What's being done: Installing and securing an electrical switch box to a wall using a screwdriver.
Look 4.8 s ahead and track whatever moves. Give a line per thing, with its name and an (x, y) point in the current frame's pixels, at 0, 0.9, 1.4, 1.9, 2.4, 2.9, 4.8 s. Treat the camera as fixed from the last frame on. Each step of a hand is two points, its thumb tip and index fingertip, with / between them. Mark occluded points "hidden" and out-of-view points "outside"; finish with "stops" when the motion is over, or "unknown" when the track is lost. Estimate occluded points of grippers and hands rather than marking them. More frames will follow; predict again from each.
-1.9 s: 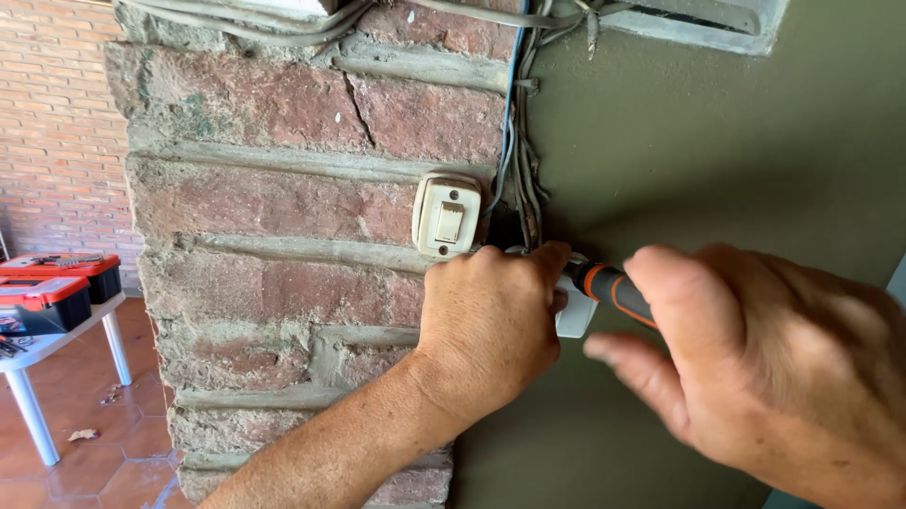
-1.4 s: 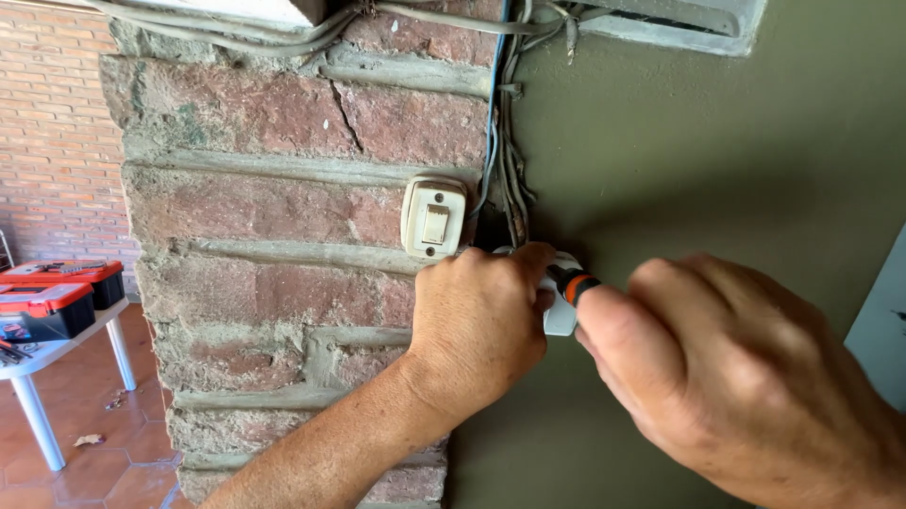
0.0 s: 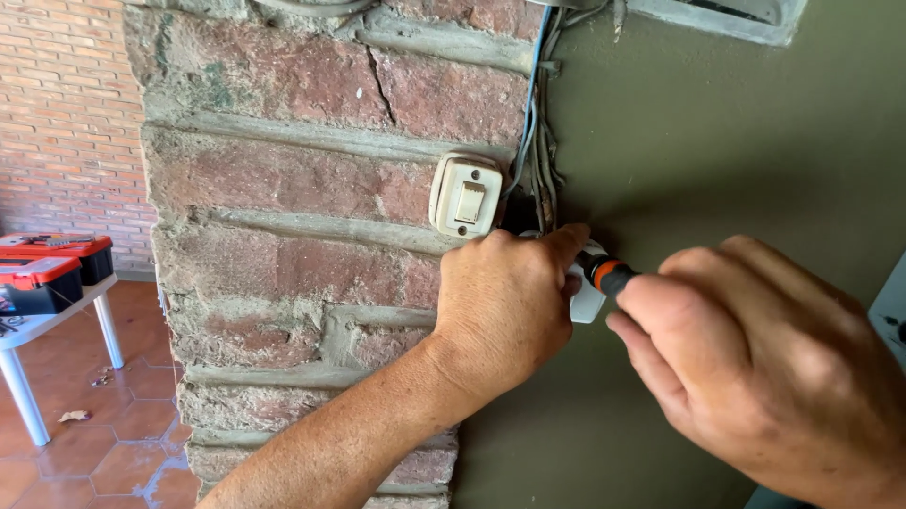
orange and black screwdriver: (613, 277) (620, 275) (625, 282) (635, 273) (640, 282) (642, 278) hidden
white double switch box: (579, 290) (585, 288) (583, 289) (583, 287) (584, 289) (584, 288) (487, 299)
left hand: (557, 284)/(574, 247) (564, 284)/(564, 264) (566, 283)/(564, 262) (566, 283)/(564, 263) (567, 284)/(565, 261) (568, 285)/(567, 263) (613, 303)/(612, 281)
right hand: (629, 296)/(647, 298) (639, 288)/(636, 274) (626, 313)/(658, 287) (641, 298)/(673, 280) (650, 292)/(691, 282) (642, 281)/(703, 297) unknown

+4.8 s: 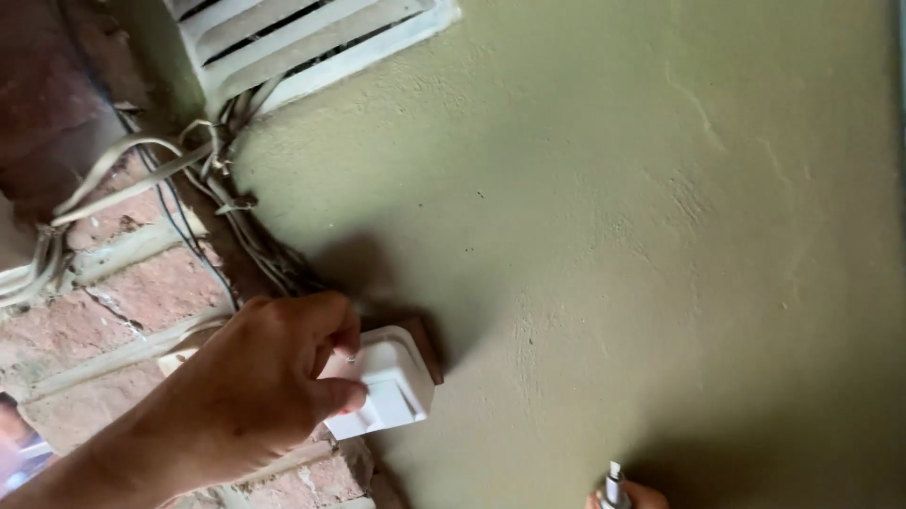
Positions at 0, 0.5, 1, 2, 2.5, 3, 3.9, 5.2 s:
orange and black screwdriver: hidden hidden (656, 500) outside outside (383, 448) (362, 370) (371, 434)
white double switch box: (379, 382) (367, 400) (392, 372) (420, 358) (434, 350) (434, 350) (448, 373) (452, 376)
small metal screw: hidden hidden hidden outside outside (306, 436) hidden (308, 410)
left hand: (358, 400)/(345, 376) (360, 399)/(337, 404) (372, 364)/(285, 401) outside unknown

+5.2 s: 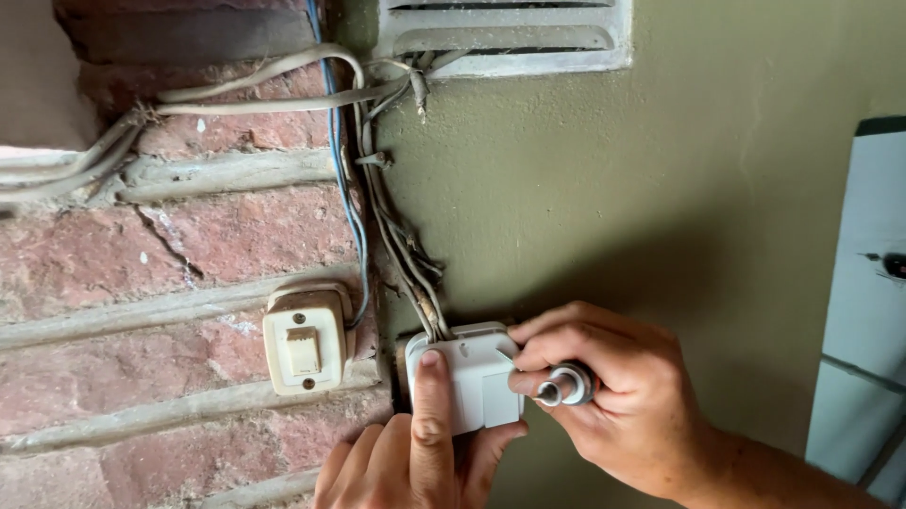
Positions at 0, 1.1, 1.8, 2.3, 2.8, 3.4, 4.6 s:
orange and black screwdriver: (572, 383) (486, 337) (480, 336) (480, 356) (601, 367) (497, 459) (440, 468)
white double switch box: (467, 379) (490, 370) (495, 369) (495, 371) (493, 368) stops
small metal screw: (507, 356) hidden (426, 366) (425, 369) (424, 372) (417, 374) (392, 382)
left hand: (521, 422)/(426, 356) (449, 448)/(386, 360) (444, 459)/(385, 363) (452, 457)/(392, 364) (460, 460)/(396, 363) (444, 460)/(386, 363) (438, 461)/(377, 363)
right hand: (515, 369)/(522, 367) (456, 369)/(481, 360) (462, 364)/(504, 371) (442, 367)/(472, 378) (615, 408)/(586, 348) (527, 473)/(494, 463) (472, 481)/(442, 481)

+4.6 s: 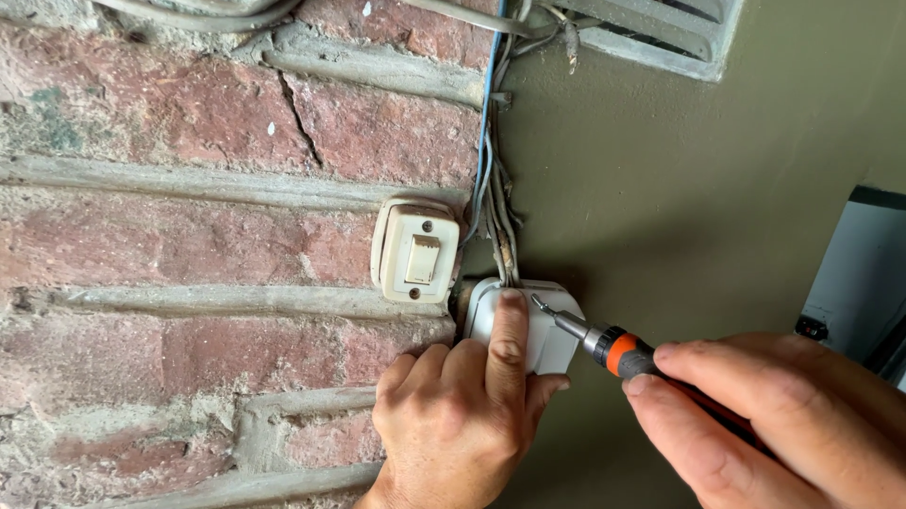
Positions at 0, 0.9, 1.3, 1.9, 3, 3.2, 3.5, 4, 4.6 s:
orange and black screwdriver: (634, 363) (610, 378) (607, 364) (612, 345) (552, 339) (571, 345) (588, 371) (613, 395) (595, 388)
white double switch box: (527, 329) (506, 332) (500, 332) (509, 336) (522, 348) (530, 343) (531, 339) (532, 335) (530, 327)
small metal screw: (539, 303) (539, 306) (533, 304) (538, 308) hidden hidden hidden (540, 326) (529, 321)
left hand: (567, 378)/(507, 289) (544, 373)/(492, 291) (537, 366)/(491, 288) (545, 370)/(493, 293) (549, 380)/(505, 308) (558, 388)/(519, 307) (564, 391)/(522, 305) (563, 387)/(520, 295) (559, 387)/(511, 291)
right hand: (676, 372)/(630, 376) (619, 391)/(677, 491) (623, 395)/(632, 335) (602, 358)/(629, 316) (668, 357)/(625, 371) (572, 354)/(618, 323) (668, 387)/(653, 448) (592, 411)/(644, 406) (640, 400)/(612, 416)

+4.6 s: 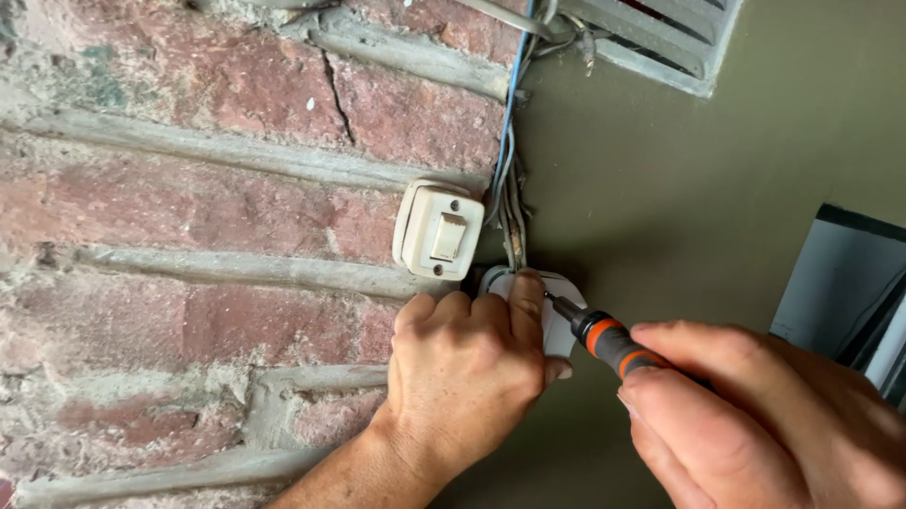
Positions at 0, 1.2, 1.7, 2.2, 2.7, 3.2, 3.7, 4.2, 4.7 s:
orange and black screwdriver: (616, 348) (603, 329) (603, 335) (604, 326) (616, 327) (615, 346) (608, 349) (607, 346) (595, 339)
left hand: (563, 369)/(523, 275) (553, 368)/(521, 271) (520, 333)/(522, 270) (515, 329)/(523, 269) (557, 361)/(522, 266) (559, 363)/(526, 267) (560, 359)/(523, 266) (557, 353)/(524, 264) (509, 327)/(520, 267)
right hand: (657, 359)/(633, 371) (612, 360)/(620, 346) (604, 365)/(639, 352) (624, 360)/(618, 340) (630, 350)/(639, 323) (629, 379)/(635, 353) (588, 383)/(636, 356) (619, 371)/(632, 371) (620, 364)/(597, 362)

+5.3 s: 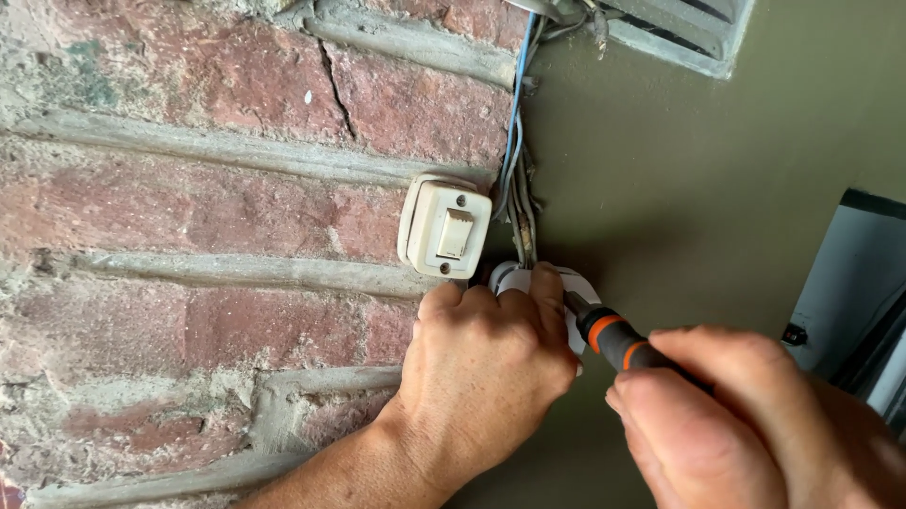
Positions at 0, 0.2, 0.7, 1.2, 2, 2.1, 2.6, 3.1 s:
orange and black screwdriver: (619, 342) (619, 334) (621, 336) (623, 334) (633, 327) (631, 328) (628, 332) (634, 325)
left hand: (529, 329)/(540, 266) (527, 332)/(538, 264) (535, 330)/(539, 265) (571, 345)/(544, 264) (574, 367)/(543, 264) (576, 363)/(544, 265) (575, 374)/(546, 264) (574, 376)/(535, 261)
right hand: (650, 373)/(617, 373) (626, 357)/(643, 344) (632, 365)/(633, 343) (652, 345)/(634, 335) (657, 350)/(659, 329) (662, 347)/(666, 335) (691, 358)/(639, 364) (678, 351)/(648, 352)

